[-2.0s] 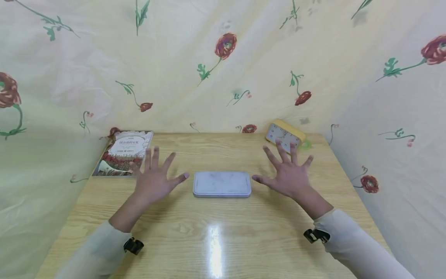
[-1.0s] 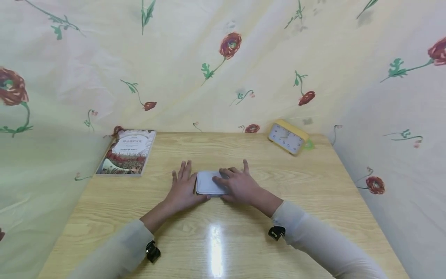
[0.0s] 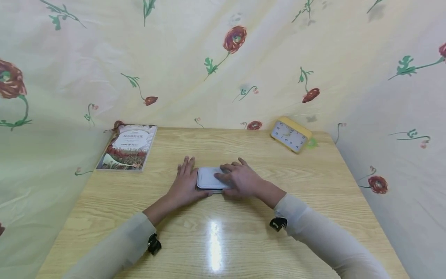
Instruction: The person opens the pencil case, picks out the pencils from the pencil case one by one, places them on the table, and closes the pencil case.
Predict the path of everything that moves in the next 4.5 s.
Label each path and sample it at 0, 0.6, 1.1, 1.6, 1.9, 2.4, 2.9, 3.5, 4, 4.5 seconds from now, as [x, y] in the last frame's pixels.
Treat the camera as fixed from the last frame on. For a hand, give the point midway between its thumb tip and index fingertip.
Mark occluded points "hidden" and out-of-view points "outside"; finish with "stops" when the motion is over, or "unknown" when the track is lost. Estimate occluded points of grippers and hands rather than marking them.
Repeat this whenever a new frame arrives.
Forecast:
left hand: [213, 182] [213, 182] [214, 181] [214, 181] [214, 176] stops
right hand: [225, 184] [227, 171] [236, 153] [233, 172] [233, 173] [233, 174] [230, 175] [226, 179] stops

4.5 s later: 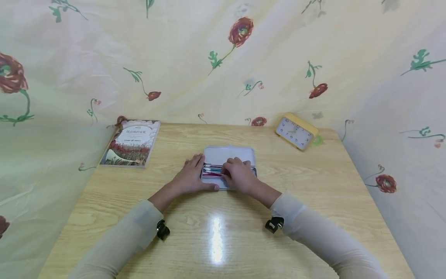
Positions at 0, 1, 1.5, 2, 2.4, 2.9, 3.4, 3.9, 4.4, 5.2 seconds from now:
red striped pencil: [229, 172] [283, 164] [287, 167] stops
blue striped pencil: hidden hidden hidden hidden hidden hidden [229, 169] [229, 169] [230, 168] [264, 162]
right hand: [229, 176] [282, 164] [288, 166] [286, 166] [262, 166] [234, 169] [232, 171] [230, 170] [231, 168] [266, 163]

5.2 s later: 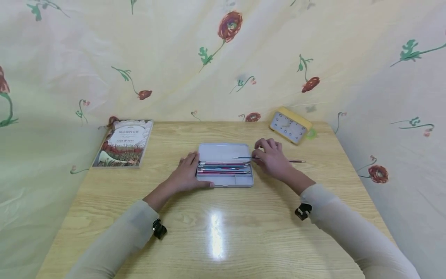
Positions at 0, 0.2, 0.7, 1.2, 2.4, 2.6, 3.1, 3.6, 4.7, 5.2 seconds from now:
blue striped pencil: [258, 158] [271, 159] [282, 161] stops
right hand: [260, 159] [275, 159] [288, 163] [286, 163] [247, 169] [243, 172] [241, 172] [240, 172] [220, 169] [228, 165]

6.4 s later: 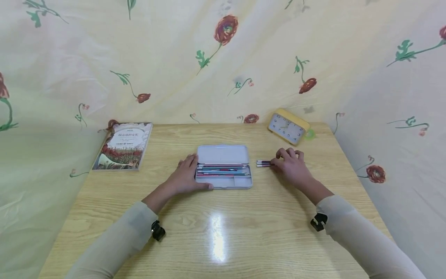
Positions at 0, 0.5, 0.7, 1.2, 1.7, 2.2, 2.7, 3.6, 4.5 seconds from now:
blue striped pencil: hidden hidden hidden hidden hidden hidden [222, 167] [228, 163] [268, 163]
right hand: [279, 165] [280, 165] [280, 165] [254, 165] [244, 166] [240, 165] [222, 167] [230, 164] [272, 163]

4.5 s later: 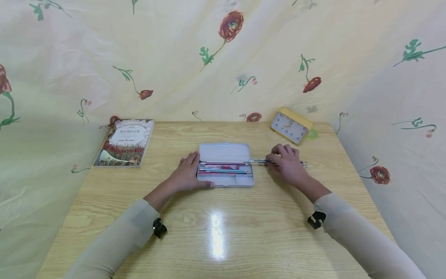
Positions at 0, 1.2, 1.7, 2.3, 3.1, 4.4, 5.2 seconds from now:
blue striped pencil: [270, 162] [284, 167] stops
red striped pencil: hidden hidden hidden hidden hidden [255, 162] [285, 171]
right hand: [274, 163] [286, 168] [274, 166] [249, 165] [240, 165] [258, 163] [288, 171]

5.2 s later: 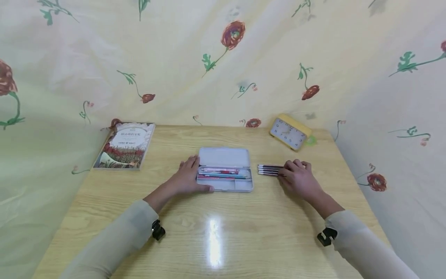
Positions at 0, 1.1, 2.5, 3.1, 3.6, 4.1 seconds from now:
right hand: [286, 176] [266, 172] [243, 174] [225, 173] [223, 172] [231, 169]

